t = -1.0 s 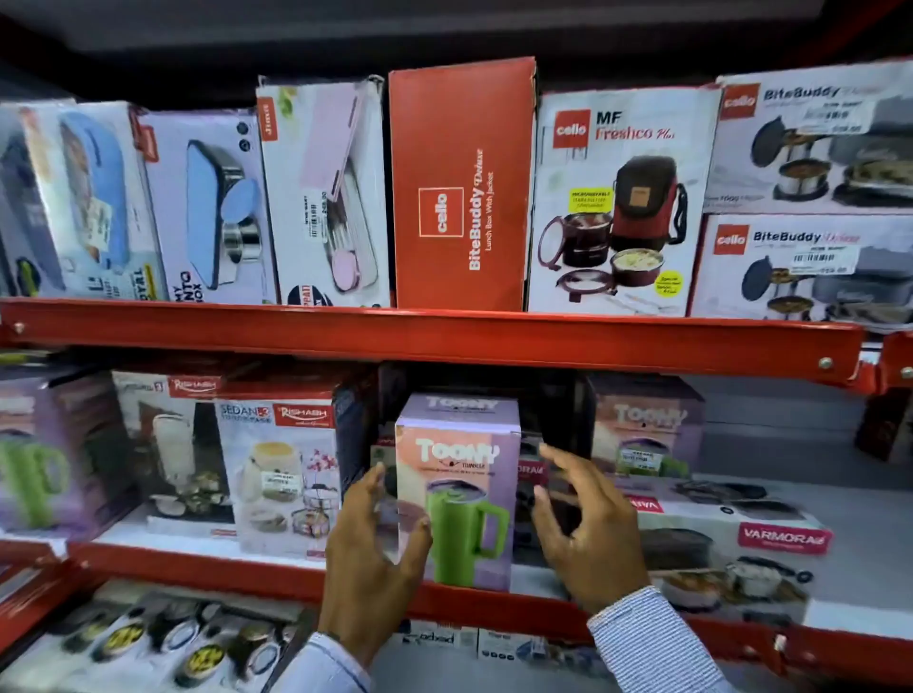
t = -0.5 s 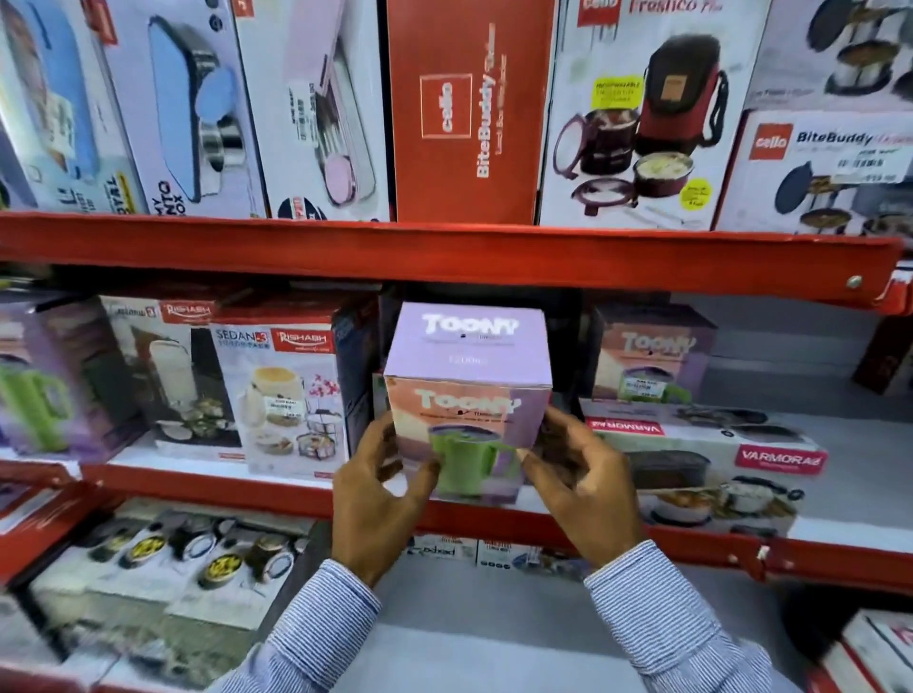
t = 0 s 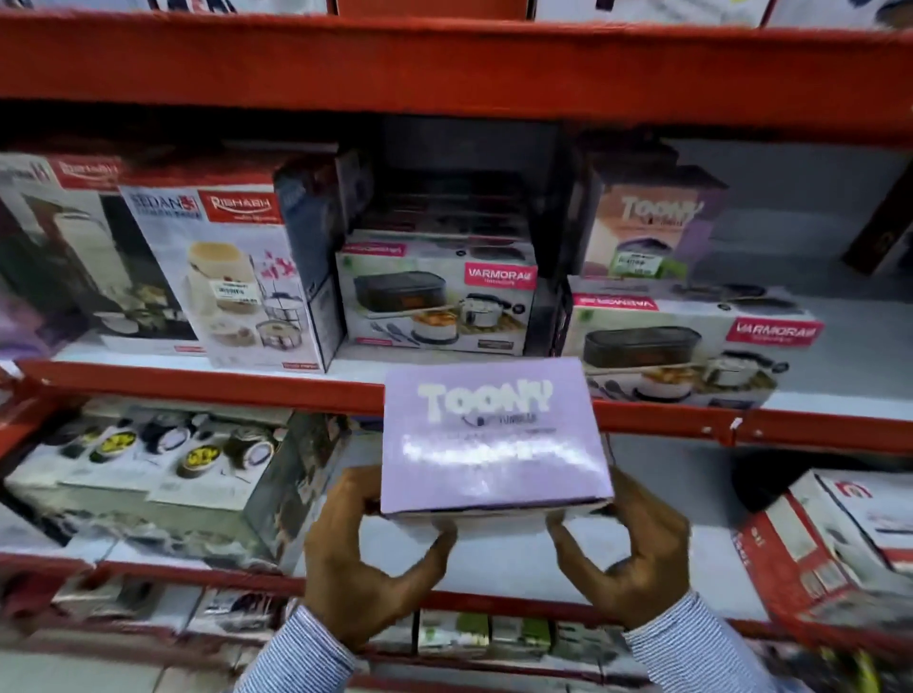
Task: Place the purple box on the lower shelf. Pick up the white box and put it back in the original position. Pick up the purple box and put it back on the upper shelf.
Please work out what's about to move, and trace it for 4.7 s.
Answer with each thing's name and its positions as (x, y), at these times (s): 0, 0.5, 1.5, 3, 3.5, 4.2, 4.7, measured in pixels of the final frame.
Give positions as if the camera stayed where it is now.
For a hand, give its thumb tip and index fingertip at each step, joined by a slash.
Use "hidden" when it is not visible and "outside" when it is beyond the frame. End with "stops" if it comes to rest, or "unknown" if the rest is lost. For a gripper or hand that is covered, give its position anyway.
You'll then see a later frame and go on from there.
purple Toony tumbler box: (494, 450) (491, 510) (495, 504) (495, 504) (495, 504) (505, 508) (698, 352)
white Varmora lunch box carton: (682, 346) (682, 346) (676, 350) (429, 330) stops
left hand: (444, 526)/(409, 470) (456, 551)/(455, 524) (607, 400)/(559, 325) (365, 374)/(329, 328) (339, 442)/(319, 409) (477, 549)/(455, 494) (652, 426)/(595, 359)
right hand: (559, 513)/(571, 464) (527, 543)/(530, 507) (747, 378)/(800, 348) (530, 367)/(541, 338) (615, 452)/(617, 441) (553, 538)/(559, 492) (797, 449)/(792, 389)

